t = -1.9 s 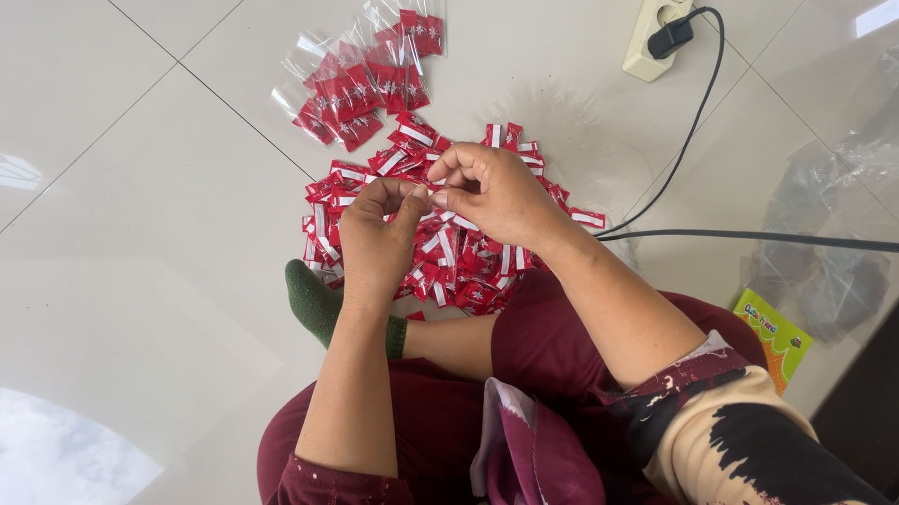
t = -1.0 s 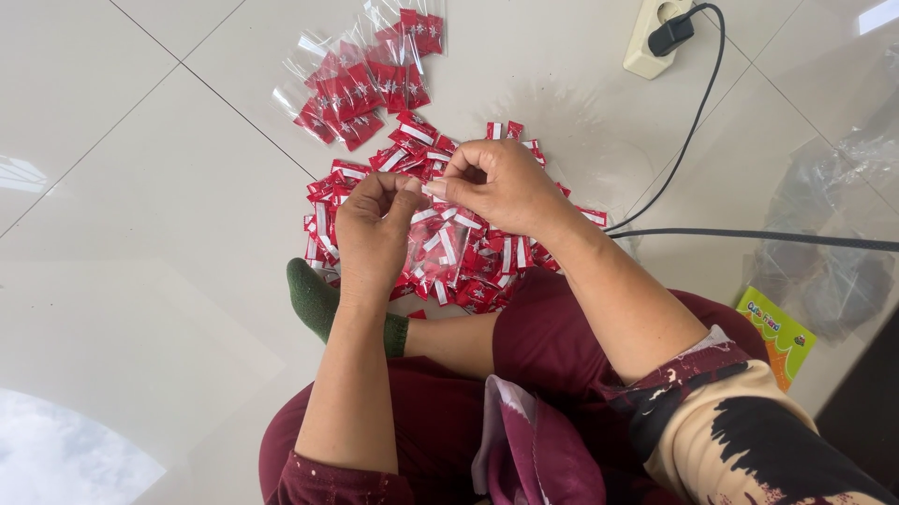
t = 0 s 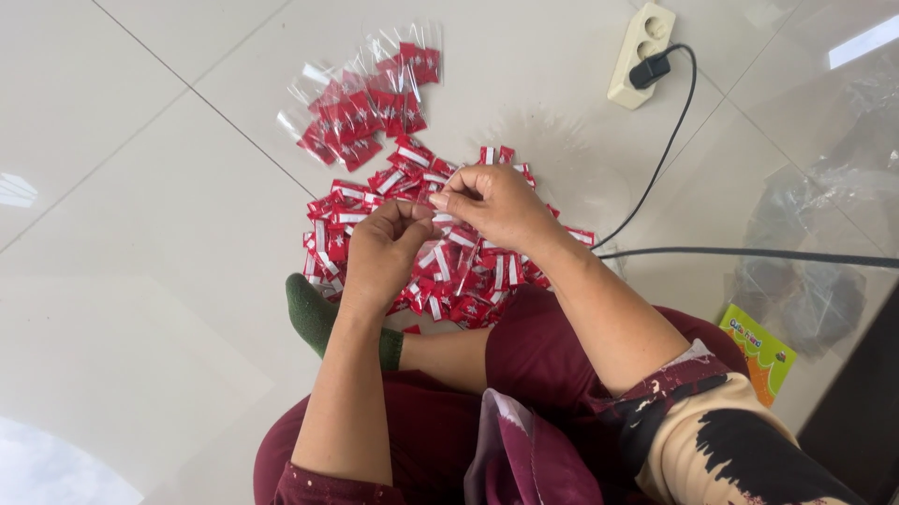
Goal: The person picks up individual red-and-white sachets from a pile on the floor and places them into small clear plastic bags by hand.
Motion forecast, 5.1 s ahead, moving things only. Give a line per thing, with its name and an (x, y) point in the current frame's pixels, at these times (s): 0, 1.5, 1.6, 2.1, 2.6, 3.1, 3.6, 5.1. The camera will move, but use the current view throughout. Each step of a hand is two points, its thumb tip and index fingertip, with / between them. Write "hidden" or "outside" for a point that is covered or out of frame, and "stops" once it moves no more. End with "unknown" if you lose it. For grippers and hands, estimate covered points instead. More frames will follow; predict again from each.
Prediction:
small clear plastic bag: (445, 252) (440, 258) (438, 258) (438, 257) (431, 263) (431, 263) (444, 260) (426, 211)
left hand: (429, 224)/(433, 220) (417, 213)/(421, 213) (415, 213)/(419, 213) (411, 209)/(417, 212) (408, 212)/(416, 215) (416, 215)/(423, 216) (414, 224)/(428, 218) (388, 199)/(387, 190)
right hand: (440, 202)/(441, 212) (439, 215)/(439, 223) (434, 212)/(440, 223) (431, 210)/(435, 220) (426, 216)/(432, 223) (436, 217)/(434, 225) (440, 211)/(434, 218) (454, 182)/(442, 166)

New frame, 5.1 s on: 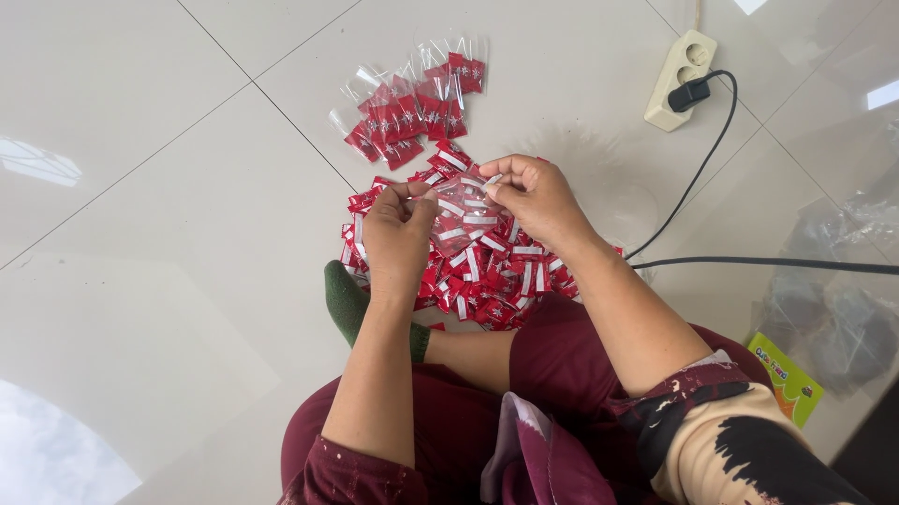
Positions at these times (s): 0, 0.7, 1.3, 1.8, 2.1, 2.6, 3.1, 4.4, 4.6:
small clear plastic bag: (461, 213) (468, 234) (470, 257) (465, 254) (465, 256) (466, 256) (461, 258) (448, 255) (449, 256)
left hand: (427, 198)/(426, 191) (433, 200)/(428, 193) (460, 218)/(464, 221) (450, 207)/(456, 212) (454, 209)/(457, 213) (452, 212)/(457, 216) (450, 212)/(456, 216) stops
right hand: (490, 188)/(479, 172) (489, 192)/(472, 184) (472, 220)/(460, 217) (470, 216)/(466, 213) (471, 216)/(470, 219) (468, 217)/(468, 225) (468, 221)/(473, 232) (467, 210)/(469, 217) (465, 212)/(469, 220)

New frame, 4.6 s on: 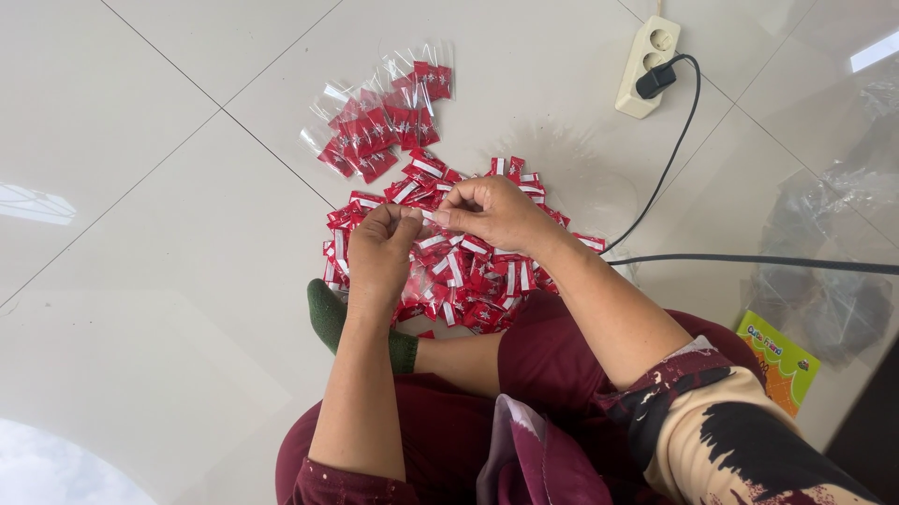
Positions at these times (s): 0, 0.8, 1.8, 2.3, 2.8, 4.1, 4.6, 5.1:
small clear plastic bag: (426, 261) (432, 259) (457, 257) (458, 255) (459, 259) (460, 257) (470, 262) (459, 264)
left hand: (417, 214)/(423, 218) (419, 214)/(427, 219) (444, 231)/(447, 229) (446, 233)/(446, 228) (426, 220)/(430, 218) (438, 224)/(442, 230) stops
right hand: (438, 216)/(443, 223) (437, 217)/(440, 224) (441, 198)/(451, 217) (441, 199)/(453, 212) (440, 206)/(448, 218) (445, 213)/(448, 219) (449, 215)/(451, 218) (449, 221)/(449, 222)

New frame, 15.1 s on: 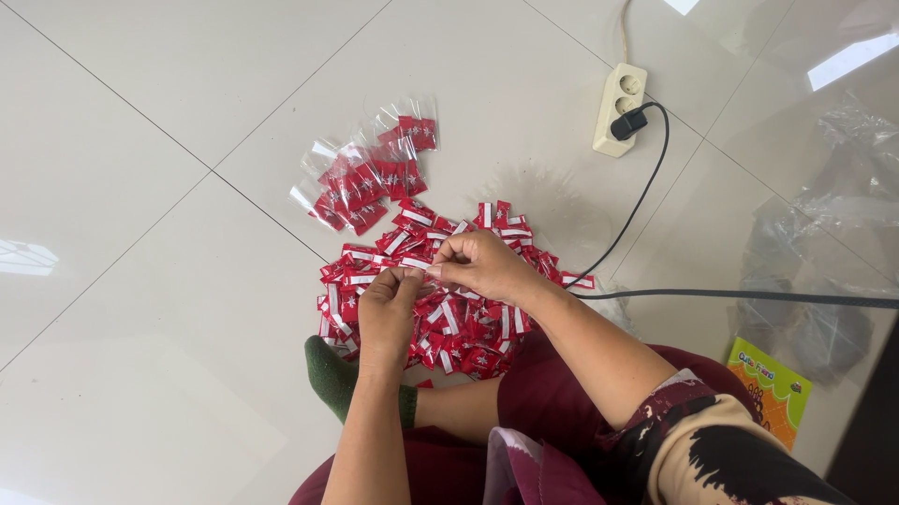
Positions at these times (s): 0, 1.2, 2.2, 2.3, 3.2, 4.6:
small clear plastic bag: (438, 309) (432, 307) (418, 305) (423, 305) (417, 277) (433, 305)
left hand: (418, 273)/(427, 277) (411, 273)/(421, 274) (395, 271)/(405, 273) (403, 273)/(414, 277) (382, 262)/(383, 262) (413, 273)/(419, 274)
right hand: (429, 271)/(434, 272) (430, 275)/(437, 280) (431, 277)/(435, 278) (429, 276)/(431, 276) (437, 251)/(438, 251) (427, 264)/(428, 266)

